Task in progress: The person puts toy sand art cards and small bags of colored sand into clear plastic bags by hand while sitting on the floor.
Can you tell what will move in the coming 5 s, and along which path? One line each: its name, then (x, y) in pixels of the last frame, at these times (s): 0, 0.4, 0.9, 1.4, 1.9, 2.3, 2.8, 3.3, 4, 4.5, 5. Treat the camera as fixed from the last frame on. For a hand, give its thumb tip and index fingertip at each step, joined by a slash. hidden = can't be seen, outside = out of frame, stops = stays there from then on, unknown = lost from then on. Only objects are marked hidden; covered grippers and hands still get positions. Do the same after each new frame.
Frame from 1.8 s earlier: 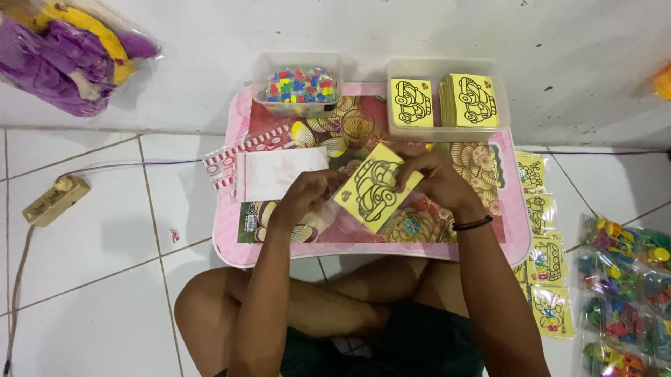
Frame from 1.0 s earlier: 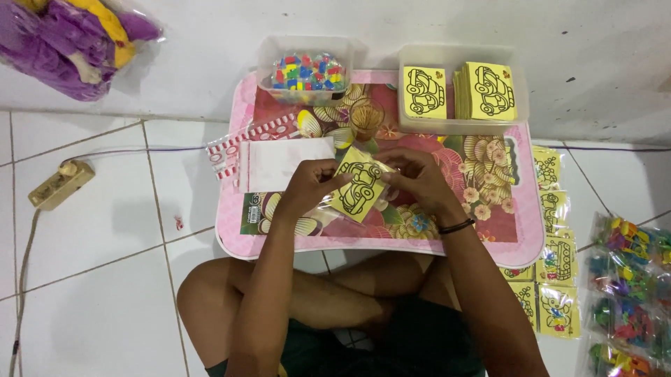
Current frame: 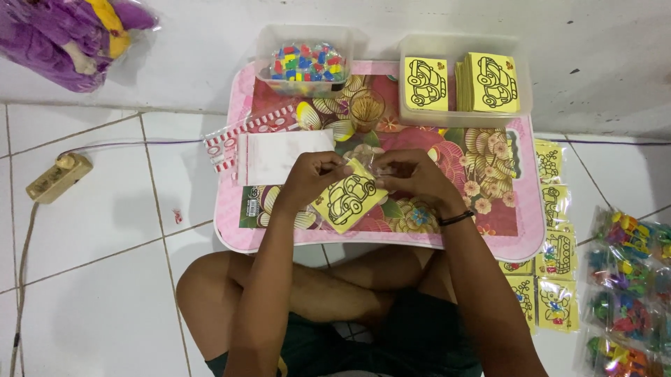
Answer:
yellow sand art card with car drawing: (349, 196) (342, 206) (350, 195) (361, 159) (362, 162) (362, 168) (369, 159) (363, 144) (321, 145) (316, 140) (310, 138)
clear plastic bag: (353, 188) (349, 195) (356, 186) (370, 155) (373, 158) (374, 165) (383, 157) (379, 142) (331, 132) (324, 126) (316, 124)
left hand: (348, 169)/(346, 174) (350, 169)/(347, 175) (342, 161)/(344, 173) (341, 164)/(338, 177) (347, 169)/(344, 176) (344, 172)/(348, 168) (351, 169)/(346, 177) (344, 161)/(341, 171) (310, 163)/(315, 176) (308, 162)/(311, 171) (298, 158)/(307, 164)
right hand: (380, 184)/(377, 168) (376, 197)/(370, 178) (378, 181)/(373, 165) (397, 150)/(395, 139) (385, 156)/(394, 146) (391, 146)/(391, 138) (406, 141)/(405, 140) (440, 133)/(431, 127) (409, 147)/(407, 141) (395, 95)/(392, 94) (342, 56)/(345, 52)

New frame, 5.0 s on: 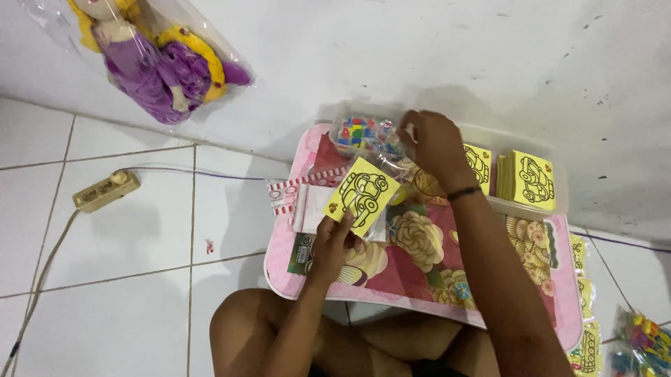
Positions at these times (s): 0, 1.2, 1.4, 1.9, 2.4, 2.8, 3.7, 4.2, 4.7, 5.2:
yellow sand art card with car drawing: (362, 197) (384, 223) (394, 232) (410, 236) (410, 232) (411, 231) (407, 231) (408, 233) (407, 238) (415, 239)
clear plastic bag: (370, 185) (395, 219) (403, 230) (429, 237) (428, 233) (429, 233) (424, 232) (426, 234) (426, 241) (429, 240)
small packet of colored sand: hidden (465, 164) (483, 205) (471, 230) (484, 228) (481, 226) (484, 232) (469, 236) (462, 239) (458, 240)
left hand: (349, 213)/(354, 219) (365, 234)/(358, 243) (380, 243)/(362, 253) (390, 238)/(381, 241) (395, 233)/(386, 240) (395, 232)/(387, 240) (389, 234)/(383, 238) (391, 233)/(388, 238) (387, 237)/(385, 241) (399, 239)/(391, 246)
right hand: (403, 133)/(405, 130) (454, 173)/(468, 168) (470, 212)/(486, 207) (471, 223)/(475, 213) (506, 228)/(509, 226) (507, 226)/(512, 224) (494, 235)/(505, 225) (476, 238)/(480, 229) (468, 244)/(455, 232) (456, 242)/(454, 247)

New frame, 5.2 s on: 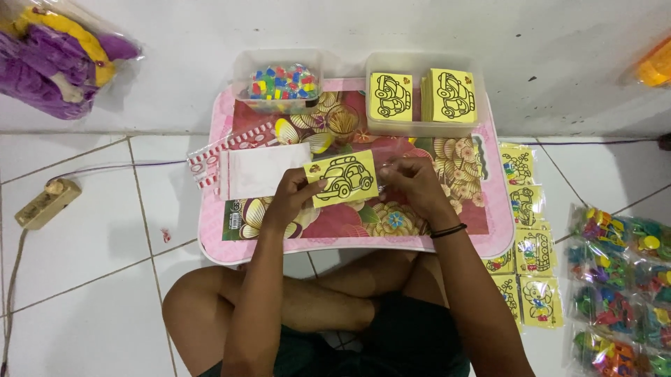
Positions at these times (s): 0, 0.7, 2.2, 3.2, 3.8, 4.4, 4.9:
yellow sand art card with car drawing: (342, 179) (335, 171) (351, 188) (348, 194) (348, 194) (343, 185) (330, 168)
clear plastic bag: (356, 177) (354, 169) (362, 188) (361, 196) (361, 196) (356, 184) (346, 163)
small packet of colored sand: (385, 171) (393, 166) (353, 189) (345, 191) (340, 183) (330, 172) (312, 163)
left hand: (326, 183)/(321, 191) (325, 172)/(321, 178) (334, 193)/(334, 194) (339, 191)/(332, 198) (335, 189)/(329, 200) (326, 178)/(324, 190) (309, 169)/(312, 175)
right hand: (382, 173)/(383, 178) (409, 151)/(410, 167) (367, 187)/(371, 169) (362, 194)/(369, 183) (358, 188)/(372, 194) (359, 182)/(369, 174) (390, 159)/(381, 153)

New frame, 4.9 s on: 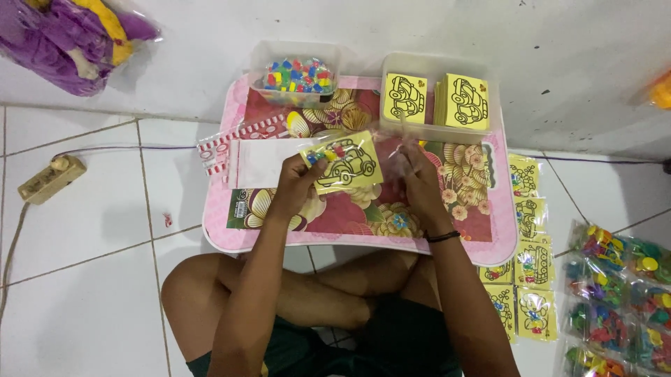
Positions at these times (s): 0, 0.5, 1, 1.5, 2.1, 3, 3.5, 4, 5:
yellow sand art card with car drawing: (342, 162) (321, 147) (316, 147) (319, 151) stops
clear plastic bag: (359, 159) (335, 141) (332, 138) (333, 142) (332, 144) (338, 151) (333, 152) stops
small packet of colored sand: (325, 156) (302, 145) (297, 143) (298, 147) (299, 146) (306, 149) stops
thin wooden stick: hidden hidden hidden hidden (390, 95) (364, 137) (359, 150) hidden hidden
left hand: (321, 162)/(323, 169) (300, 148)/(307, 159) (296, 147)/(303, 157) (300, 151)/(305, 160) (298, 149)/(303, 159) (300, 152)/(308, 159) (307, 157)/(309, 157) (321, 169)/(310, 151) (318, 167)/(309, 150)
right hand: (403, 158)/(394, 152) (394, 160)/(391, 145) (359, 133)/(365, 133) (383, 131)/(392, 129) (392, 95)/(390, 100) (370, 133)/(366, 130) (358, 147)/(354, 141) (341, 147)/(348, 140) (389, 149)/(361, 148)

